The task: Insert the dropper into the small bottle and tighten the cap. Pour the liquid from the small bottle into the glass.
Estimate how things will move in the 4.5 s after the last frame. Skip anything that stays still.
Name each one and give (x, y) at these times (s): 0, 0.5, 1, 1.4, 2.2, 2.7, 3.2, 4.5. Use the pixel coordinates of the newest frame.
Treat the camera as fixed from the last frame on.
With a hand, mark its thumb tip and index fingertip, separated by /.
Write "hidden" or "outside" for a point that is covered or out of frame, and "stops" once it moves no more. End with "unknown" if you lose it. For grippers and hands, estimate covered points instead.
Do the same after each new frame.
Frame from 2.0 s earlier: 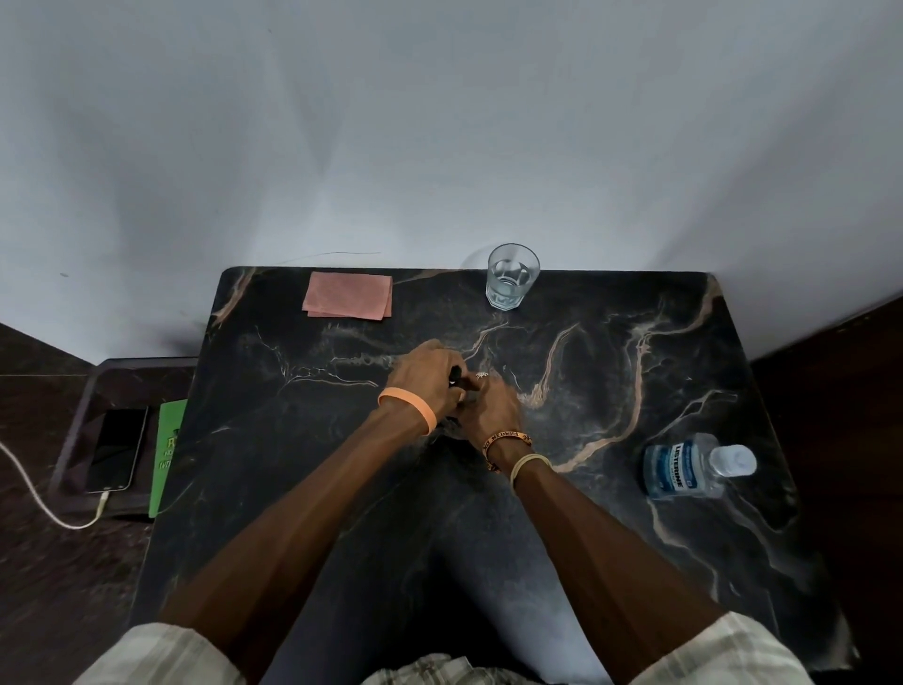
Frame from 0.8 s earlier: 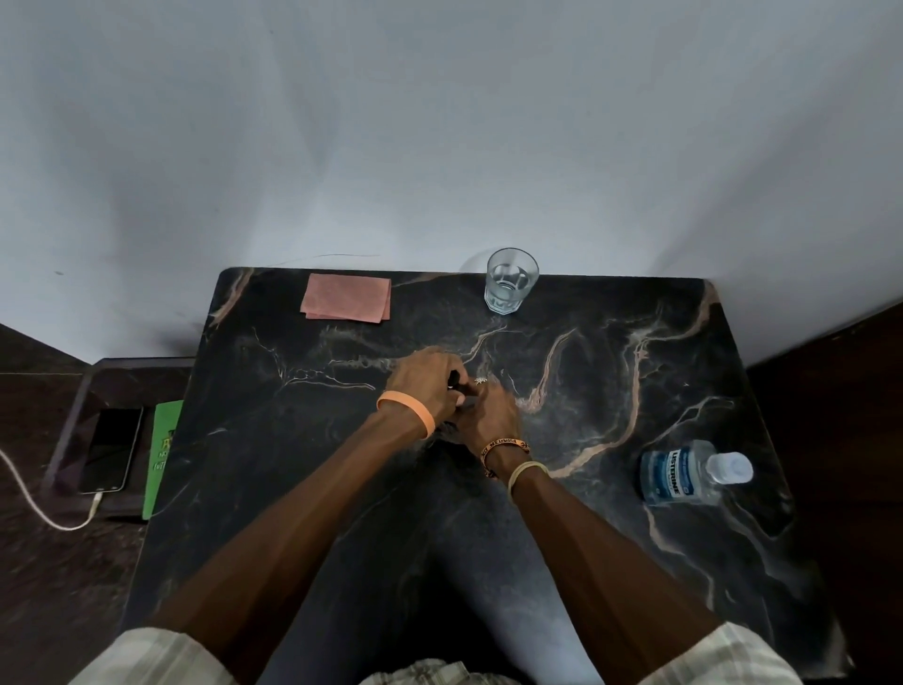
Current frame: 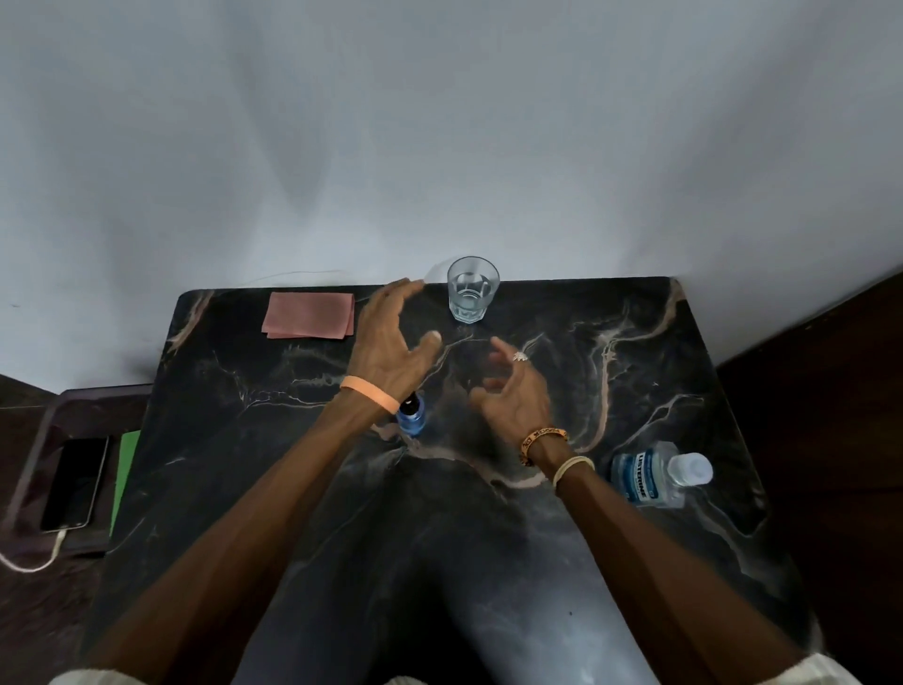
small blue bottle with black pump: (411, 414) (411, 414) (411, 414) (411, 414) (411, 414) (411, 414) (410, 414) (558, 405)
clear drinking glass: (471, 290) (471, 290) (484, 283) (537, 310) (523, 480) stops
left hand: (434, 336)/(418, 286) (478, 325)/(455, 292) (489, 313)/(470, 288) (545, 343)/(518, 310) (529, 522)/(508, 475) (477, 515)/(472, 456) (406, 442)/(381, 403) (569, 453)/(557, 401)
right hand: (470, 390)/(495, 337) (480, 319)/(517, 278) (483, 305)/(499, 272) (528, 338)/(559, 299) (520, 517)/(545, 470) (541, 530)/(578, 466) (419, 441)/(437, 390) (561, 420)/(595, 370)

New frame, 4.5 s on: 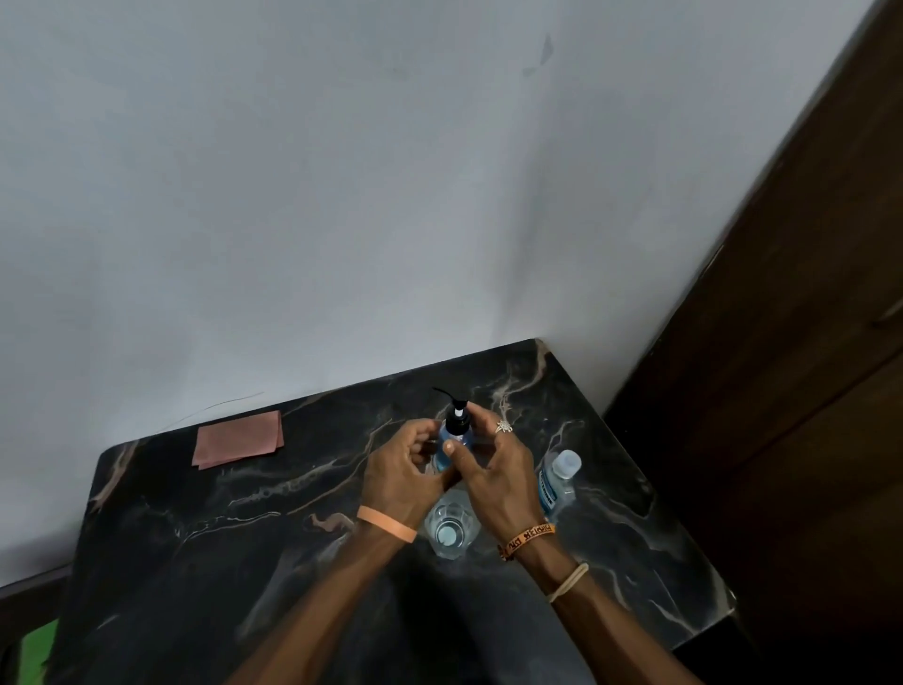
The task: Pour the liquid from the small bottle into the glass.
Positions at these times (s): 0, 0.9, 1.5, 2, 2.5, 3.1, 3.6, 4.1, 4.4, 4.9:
small blue bottle with black pump: (453, 438) (496, 503) (472, 543) (484, 553) (487, 548) (488, 550) (489, 544) (487, 551) (486, 540) (476, 508)
left hand: (464, 465)/(444, 428) (463, 545)/(461, 492) (398, 510)/(421, 483) (408, 507)/(429, 479) (407, 506)/(428, 480) (412, 496)/(428, 482) (413, 496)/(430, 483) (412, 497)/(430, 485) (414, 498)/(431, 486) (463, 583)/(462, 538)
right hand: (449, 440)/(463, 400) (464, 505)/(520, 439) (451, 569)/(466, 483) (469, 574)/(476, 496) (469, 569)/(480, 491) (472, 564)/(482, 493) (469, 559)/(484, 488) (476, 567)/(483, 493) (474, 557)/(483, 483) (437, 506)/(498, 443)

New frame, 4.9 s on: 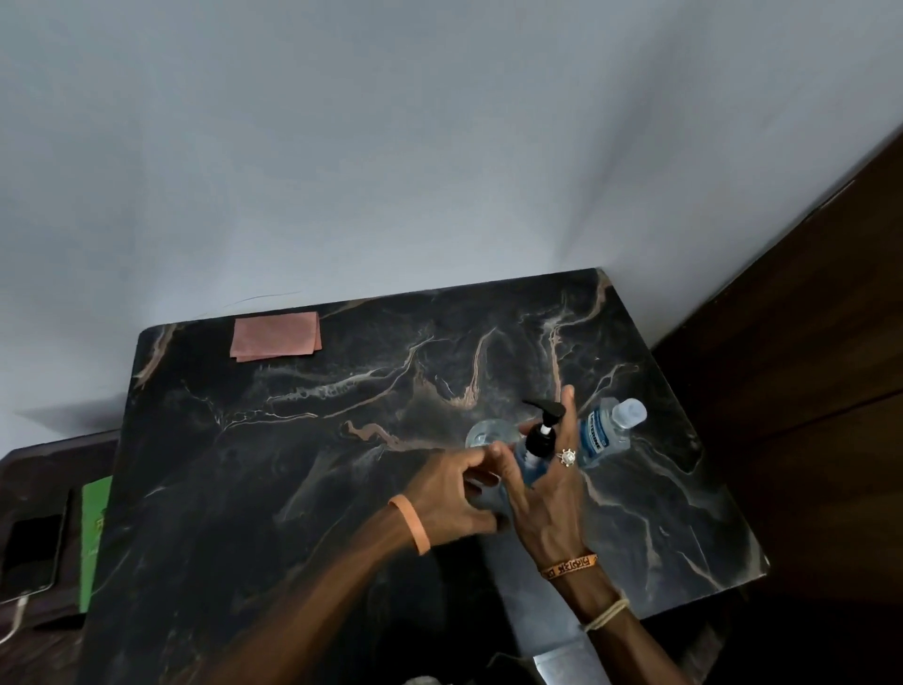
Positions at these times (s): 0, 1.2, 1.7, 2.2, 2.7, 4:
small blue bottle with black pump: (538, 451) (358, 529) stops
clear drinking glass: (490, 442) (490, 442) (490, 442) (490, 442) (499, 425) (470, 387)
left hand: (509, 519)/(511, 474) (367, 547)/(361, 520) (286, 534)/(290, 480) (486, 507)/(461, 413) (516, 438)/(500, 400) (482, 409)/(461, 366)
right hand: (493, 441)/(572, 386) (375, 537)/(366, 491) (499, 517)/(491, 462) (499, 505)/(530, 423) (481, 442)/(508, 395) (458, 412)/(476, 368)

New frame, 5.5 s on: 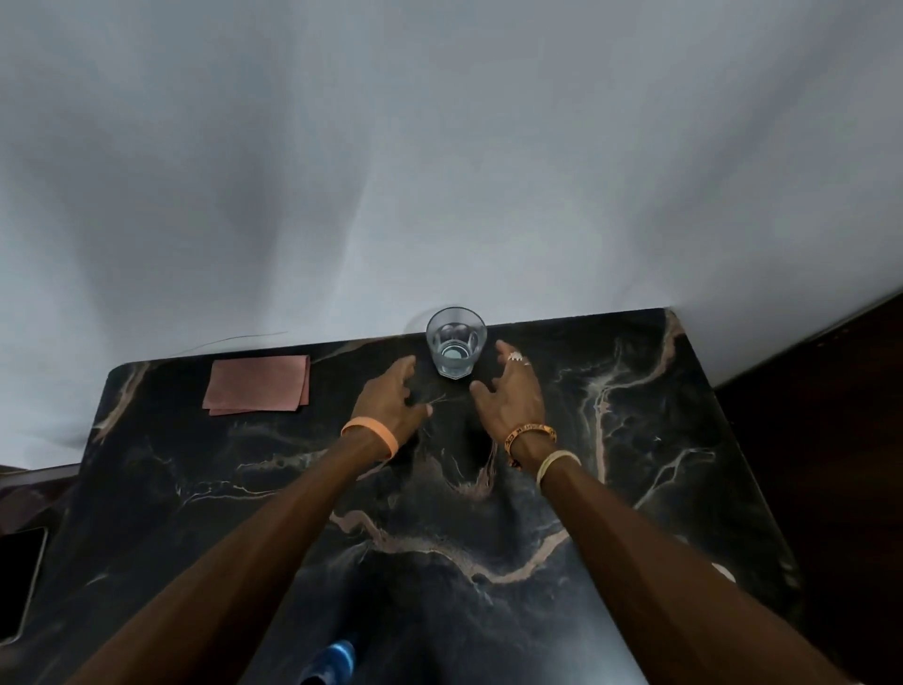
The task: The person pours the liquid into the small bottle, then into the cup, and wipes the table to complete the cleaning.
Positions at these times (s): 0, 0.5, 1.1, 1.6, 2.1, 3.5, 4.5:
Listerine mouthwash bottle: (720, 573) (720, 573) (720, 573) (679, 582) (675, 576) (631, 386) (593, 323)
left hand: (430, 414)/(410, 358) (449, 535)/(454, 489) (523, 672)/(532, 621) outside/(679, 551) (722, 648)/(695, 549) (646, 428)/(628, 371) (590, 366)/(576, 310)
right hand: (474, 384)/(500, 343) (464, 512)/(465, 469) outside/(611, 659) (721, 634)/(756, 571) (702, 621)/(700, 579) (626, 419)/(632, 388) (581, 350)/(597, 323)

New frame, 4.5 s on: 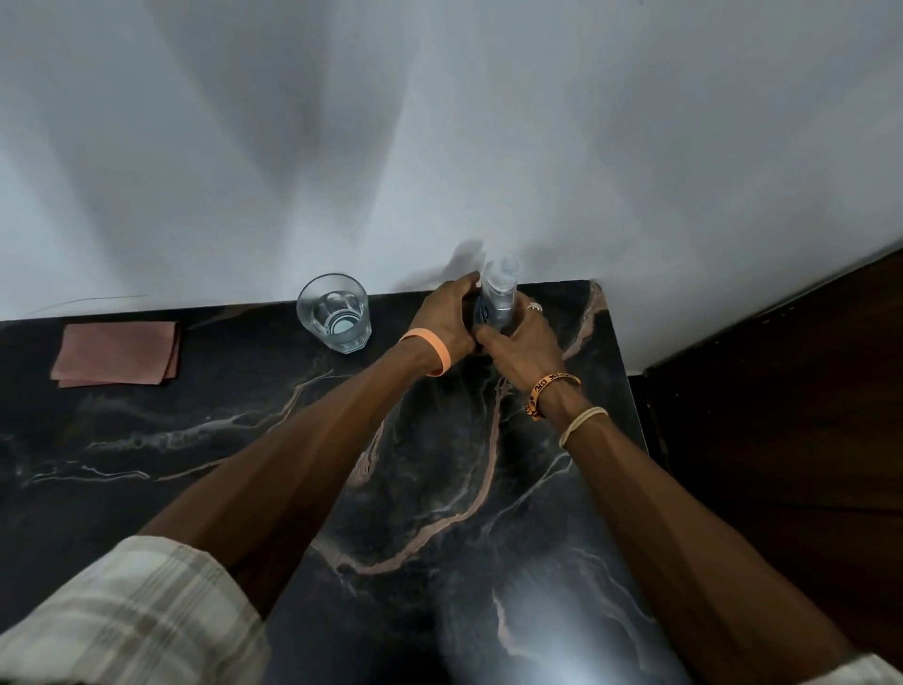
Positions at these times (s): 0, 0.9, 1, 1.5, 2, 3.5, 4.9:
small blue bottle with black pump: outside outside outside outside outside (196, 546) (211, 311)
left hand: (490, 345)/(482, 281) (213, 671)/(191, 631) outside/(79, 670) outside outside/(132, 664) (191, 577)/(187, 525) (199, 352)/(203, 306)
right hand: (473, 328)/(500, 296) (314, 602)/(340, 530) (260, 614)/(281, 538) outside/(132, 661) outside/(126, 669) (148, 578)/(192, 525) (193, 322)/(201, 301)

